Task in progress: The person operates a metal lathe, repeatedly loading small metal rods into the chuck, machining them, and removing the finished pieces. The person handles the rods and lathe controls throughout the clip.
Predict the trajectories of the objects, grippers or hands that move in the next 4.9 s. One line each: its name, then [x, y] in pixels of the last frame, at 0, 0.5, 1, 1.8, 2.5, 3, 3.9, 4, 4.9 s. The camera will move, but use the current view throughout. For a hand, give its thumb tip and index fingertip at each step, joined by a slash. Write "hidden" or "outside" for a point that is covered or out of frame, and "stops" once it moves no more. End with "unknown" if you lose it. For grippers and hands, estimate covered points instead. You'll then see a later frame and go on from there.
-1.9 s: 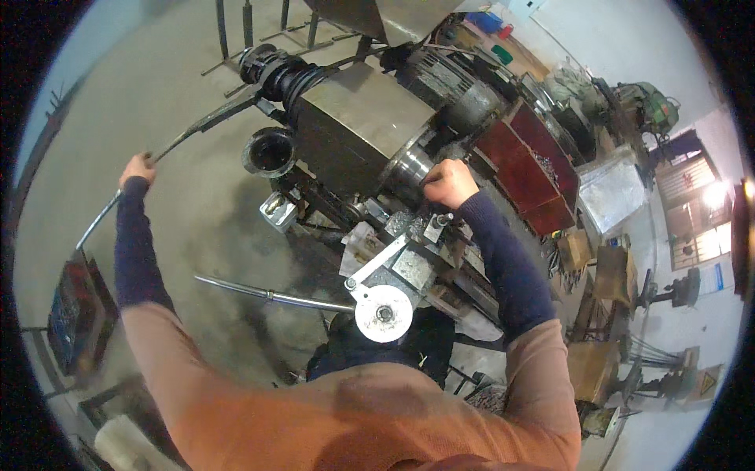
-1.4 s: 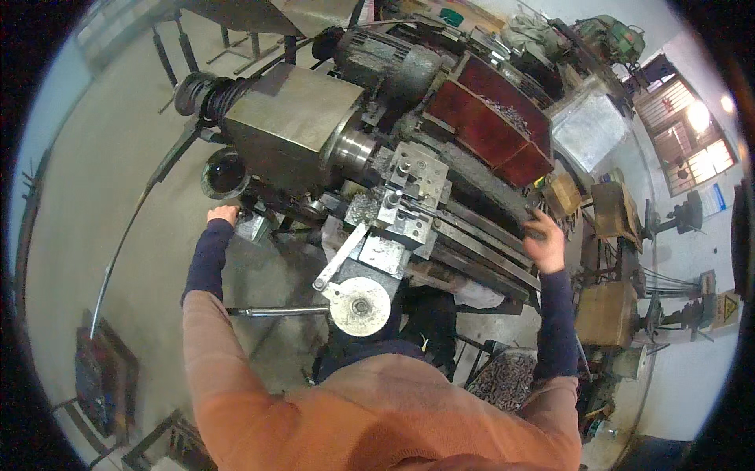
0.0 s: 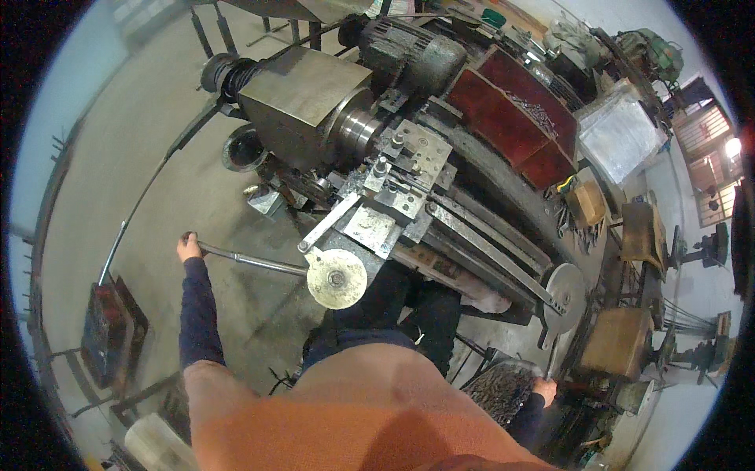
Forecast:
long curved steel clamping lever: [151, 183] [151, 183] [151, 183] [151, 183] [151, 183] [158, 197] [190, 185] stops
steel feed lever with pale disc: [245, 258] [280, 222] [280, 224] [278, 218] stops
steel feed lever with large grey disc: [552, 359] [564, 356] [558, 357] [584, 365] stops
small metal rod: hidden hidden hidden hidden hidden hidden [503, 205] [521, 174] hidden
left hand: [190, 234]/[188, 233] [250, 179]/[254, 180] [251, 174]/[252, 176] [262, 195]/[252, 186] [255, 201]/[250, 198] [160, 209]/[150, 213] [306, 201]/[300, 193] [304, 201]/[298, 194] [286, 184]/[284, 176]
right hand: [540, 378]/[545, 383] [558, 371]/[563, 376] [552, 373]/[555, 378] [527, 365]/[542, 360] [523, 253]/[528, 233] [369, 151]/[373, 144] [507, 239]/[502, 209] [519, 208]/[519, 183] [514, 387]/[520, 382]

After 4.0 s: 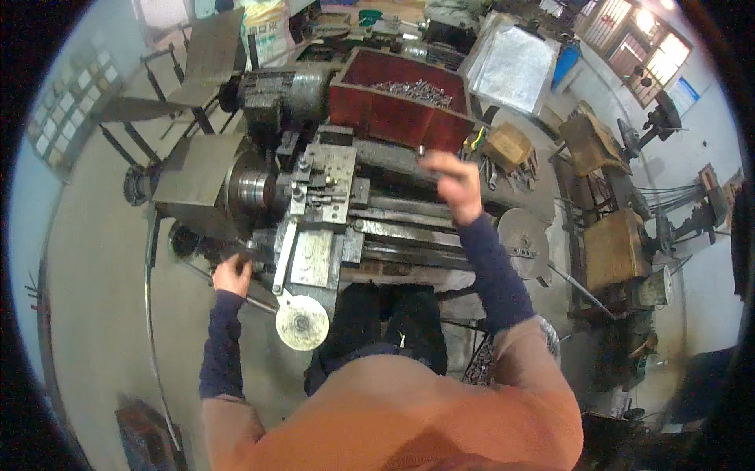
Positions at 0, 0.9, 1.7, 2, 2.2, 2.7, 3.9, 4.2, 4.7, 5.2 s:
long curved steel clamping lever: [147, 288] [147, 288] [147, 288] [147, 288] [147, 288] [147, 288] [145, 312] [149, 315] [118, 309] [123, 295]
small metal rod: hidden hidden hidden hidden hidden [417, 279] [284, 187] [283, 186] [286, 191] hidden
left hand: [251, 263]/[244, 259] [231, 254]/[227, 248] [232, 253]/[226, 247] [231, 253]/[224, 246] [236, 255]/[230, 247] [392, 286]/[387, 275] [140, 328]/[131, 318] [160, 336]/[149, 330] [118, 317]/[114, 314] [218, 279]/[212, 278]
right hand: [433, 184]/[424, 161] [525, 341]/[530, 333] [516, 338]/[521, 330] [511, 338]/[520, 329] [514, 335]/[522, 326] [432, 320]/[421, 287] [296, 195]/[292, 188] [295, 194]/[289, 185] [298, 199]/[290, 189] [451, 237]/[444, 214]

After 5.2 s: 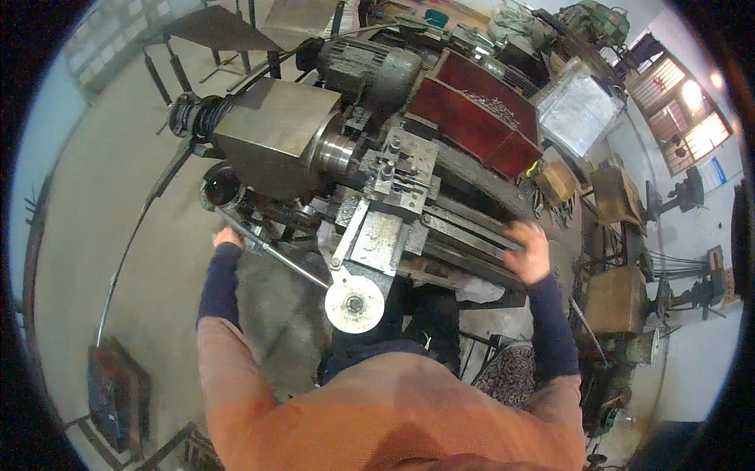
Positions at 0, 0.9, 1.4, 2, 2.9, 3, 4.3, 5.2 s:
long curved steel clamping lever: [136, 224] [136, 224] [136, 224] [136, 224] [136, 224] [136, 224] [136, 224] [173, 255]
steel feed lever with pale disc: [270, 248] [282, 259] [280, 259] [257, 290] [251, 312] stops
steel feed lever with large grey disc: [590, 332] [561, 327] [555, 332] [567, 322] [571, 322] [572, 320] hidden [589, 337]
left hand: [241, 239]/[234, 236] [236, 211]/[231, 212] [235, 214]/[232, 211] [195, 264]/[187, 263] [187, 302]/[182, 305] [187, 306]/[183, 308] [249, 237]/[242, 229] [180, 285]/[167, 292]
right hand: [507, 254]/[507, 232] [555, 347]/[562, 348] [546, 350]/[556, 354] [565, 334]/[570, 339] [567, 334]/[575, 337] [569, 331]/[577, 334] [553, 229]/[554, 209] [369, 166]/[363, 154]

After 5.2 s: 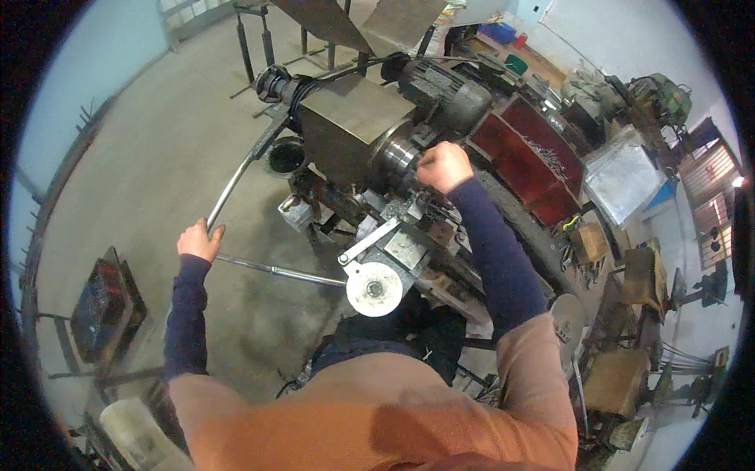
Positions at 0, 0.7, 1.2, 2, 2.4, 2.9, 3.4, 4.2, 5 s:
long curved steel clamping lever: [226, 194] [222, 194] [222, 194] [176, 167] [205, 165] stops
steel feed lever with pale disc: [278, 271] [278, 271] [278, 271] [278, 271] [278, 271] [278, 271] [280, 277] [287, 265] [321, 234]
steel feed lever with large grey disc: [580, 394] [580, 394] [580, 394] [580, 394] [580, 394] [570, 391] [565, 389] [552, 389] [551, 389]
small metal rod: [418, 166] [417, 216] [420, 172] [420, 171] hidden hidden hidden hidden hidden
left hand: [221, 224]/[206, 226] [420, 208]/[418, 215] [276, 156]/[274, 153] [169, 179]/[170, 173] [257, 182]/[250, 175] [266, 203]/[268, 191] [216, 254]/[219, 253] [223, 235]/[225, 237] [286, 185]/[287, 187]
right hand: [424, 174]/[421, 163] [427, 247]/[420, 224] [427, 178]/[425, 170] [423, 175]/[427, 172] [463, 189]/[460, 172] [572, 348]/[580, 342] [554, 397]/[560, 400] [540, 405]/[550, 407] [541, 405]/[544, 412]

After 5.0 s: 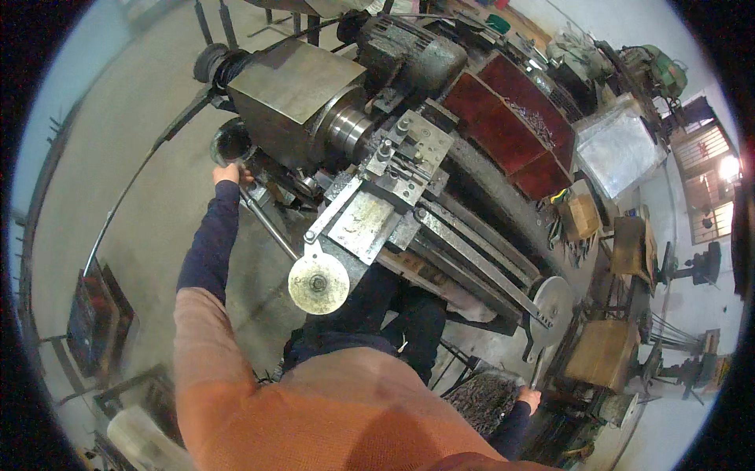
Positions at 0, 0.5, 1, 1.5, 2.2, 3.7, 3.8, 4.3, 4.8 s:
long curved steel clamping lever: [136, 174] [136, 174] [136, 174] [136, 174] [135, 173] [163, 186] stops
steel feed lever with pale disc: [264, 220] [264, 218] [255, 208] stops
steel feed lever with large grey disc: [538, 372] [570, 374] [573, 382] stops
small metal rod: hidden hidden hidden hidden hidden [436, 321] [437, 317] [439, 309] [561, 130]
left hand: [237, 166]/[239, 167] [239, 160]/[237, 164] [252, 191]/[242, 187] [234, 195]/[232, 191] [127, 189]/[119, 188] [428, 326]/[440, 314] [430, 324]/[440, 311] [430, 311]/[438, 302] [323, 227]/[326, 220]
right hand: [528, 388]/[531, 395] [563, 364]/[570, 367] [550, 352]/[562, 334] [357, 396]/[336, 370] [369, 154]/[370, 144] [434, 357]/[432, 327] [434, 354]/[432, 324] [436, 351]/[434, 320] [545, 168]/[556, 139]

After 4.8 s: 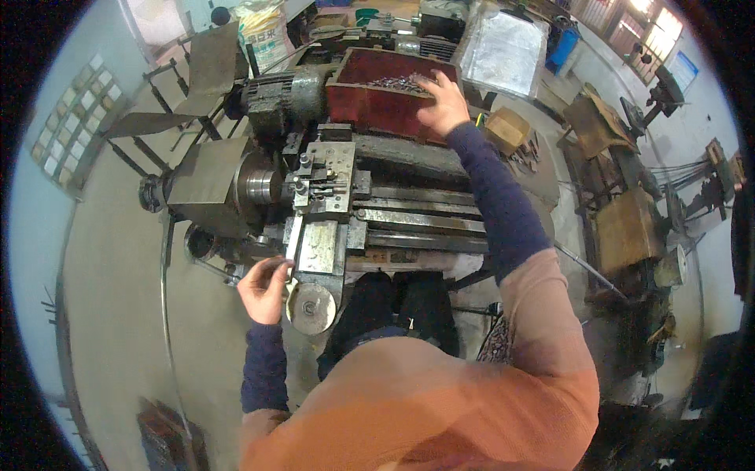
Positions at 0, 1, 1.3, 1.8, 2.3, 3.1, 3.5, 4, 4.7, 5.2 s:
long curved steel clamping lever: [164, 288] [164, 288] [164, 288] [164, 288] [164, 288] [160, 305] [132, 312] [139, 301] stops
steel feed lever with pale disc: [229, 276] [229, 276] [229, 276] [229, 276] [229, 276] [229, 276] [229, 276] [229, 276] [247, 290] [252, 287]
steel feed lever with large grey disc: [592, 272] [592, 272] [592, 272] [592, 272] [592, 272] [592, 272] [592, 272] [592, 272] [575, 258] [565, 288]
small metal rod: hidden hidden [532, 296] [401, 261] [311, 219] [289, 188] [289, 188] hidden hidden hidden
left hand: [284, 266]/[284, 260] [251, 257]/[244, 254] [254, 268]/[250, 261] [396, 269]/[387, 272] [269, 248]/[263, 238] [171, 339]/[164, 335] [133, 325]/[130, 320] [232, 283]/[227, 280] [210, 262]/[210, 263] [218, 257]/[216, 258]
right hand: [424, 118]/[416, 90] [517, 319]/[525, 315] [524, 316]/[527, 297] [420, 299]/[400, 274] [332, 226]/[314, 217] [296, 193]/[292, 185] [298, 193]/[291, 186] [403, 213]/[392, 193] [579, 272]/[586, 272] [560, 304]/[569, 307]

